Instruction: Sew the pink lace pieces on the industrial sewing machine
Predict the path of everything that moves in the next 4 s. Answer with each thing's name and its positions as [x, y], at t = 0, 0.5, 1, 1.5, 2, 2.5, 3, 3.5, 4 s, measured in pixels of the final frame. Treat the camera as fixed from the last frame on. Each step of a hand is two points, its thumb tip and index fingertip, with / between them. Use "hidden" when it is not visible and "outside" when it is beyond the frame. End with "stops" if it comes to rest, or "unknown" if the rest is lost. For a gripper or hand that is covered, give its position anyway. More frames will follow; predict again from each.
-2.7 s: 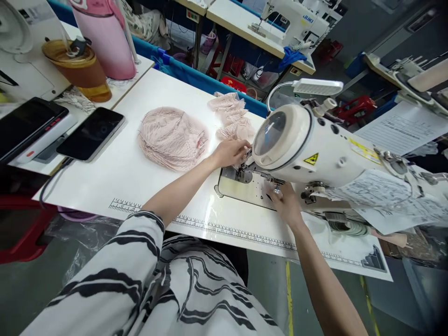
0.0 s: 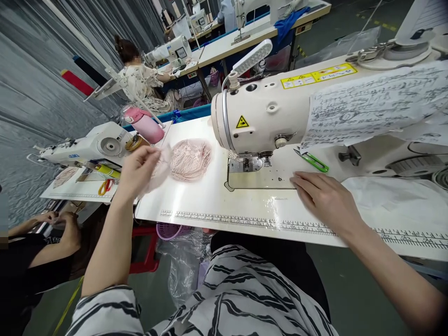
pink lace piece: [157, 168] [240, 203] [237, 197] [237, 195] [237, 194] [236, 192] [235, 191] [236, 180] [232, 178]
left hand: [158, 153]/[157, 154] [240, 174]/[242, 174] [243, 184]/[249, 170] [243, 184]/[250, 170] [243, 182]/[248, 169] [242, 181]/[248, 168] [242, 181]/[247, 167] [247, 199]/[237, 196] [225, 195]/[228, 194]
right hand: [300, 187]/[290, 180] [269, 169]/[261, 170] [261, 174]/[249, 168] [257, 172]/[247, 168] [256, 171]/[246, 167] [251, 172]/[244, 164] [258, 168]/[249, 166] [252, 184]/[250, 188] [253, 184]/[252, 188]

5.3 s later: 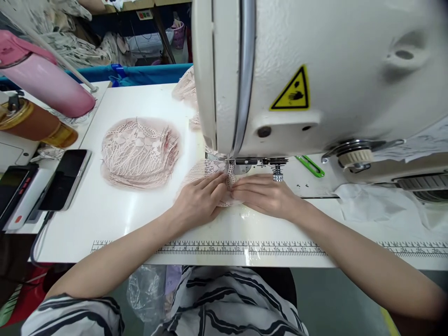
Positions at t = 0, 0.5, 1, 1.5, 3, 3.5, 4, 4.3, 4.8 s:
pink lace piece: [212, 179] [214, 177] [215, 173] [206, 169] [208, 167] [208, 166] [205, 164] stops
left hand: [224, 196]/[227, 189] [228, 194]/[230, 185] [229, 191]/[235, 175] [221, 190]/[228, 181] [223, 186]/[229, 171] [226, 186]/[232, 182] [216, 182]/[226, 180] [218, 183]/[233, 179] [218, 184]/[226, 184]
right hand: [239, 194]/[233, 196] [242, 188]/[237, 192] [246, 180]/[240, 181] [236, 187]/[228, 188] unknown

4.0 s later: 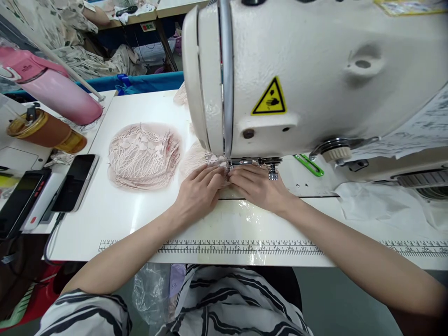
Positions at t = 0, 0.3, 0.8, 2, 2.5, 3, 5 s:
left hand: [216, 183]/[226, 180] [217, 183]/[231, 179] [218, 184]/[225, 184] [217, 185]/[228, 173] stops

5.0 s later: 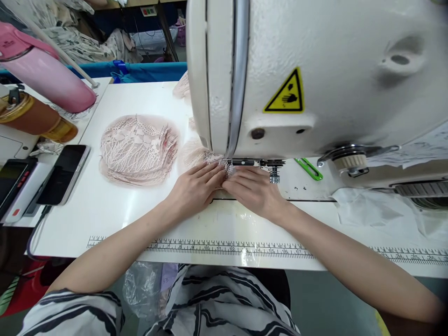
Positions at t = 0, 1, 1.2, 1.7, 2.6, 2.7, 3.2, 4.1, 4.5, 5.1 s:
left hand: [218, 184]/[227, 172] [221, 183]/[226, 168] [221, 183]/[226, 167] [221, 184]/[229, 168] [213, 182]/[226, 172] [213, 182]/[226, 171] [218, 183]/[225, 168] [221, 182]/[225, 166] [220, 181]/[225, 164] [202, 140]/[208, 129]
right hand: [231, 182]/[224, 188] [237, 179]/[228, 184] [240, 176]/[233, 179] [239, 175]/[228, 174] [231, 187]/[226, 176] [230, 186]/[226, 175] [231, 184]/[227, 169] [231, 182]/[229, 165] [234, 173]/[233, 165] [240, 169]/[244, 169]

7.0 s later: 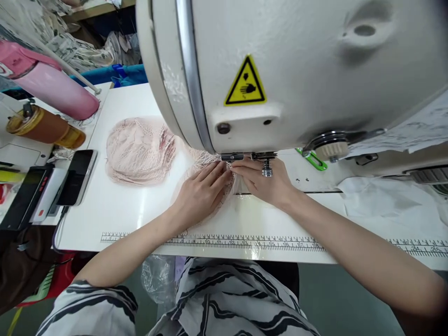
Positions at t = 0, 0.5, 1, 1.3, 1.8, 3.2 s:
pink lace piece: [209, 191] [203, 185] [204, 185] [203, 183] [201, 187] [207, 178]
left hand: [224, 186]/[233, 170] [220, 179]/[230, 164] [219, 179]/[229, 163] [220, 179]/[230, 163] [198, 227]/[200, 212] [214, 183]/[231, 170]
right hand: [241, 168]/[231, 170] [236, 170]/[228, 166] [238, 163]/[233, 168] [241, 165]/[232, 167] [242, 177]/[229, 177] [234, 178]/[228, 187]

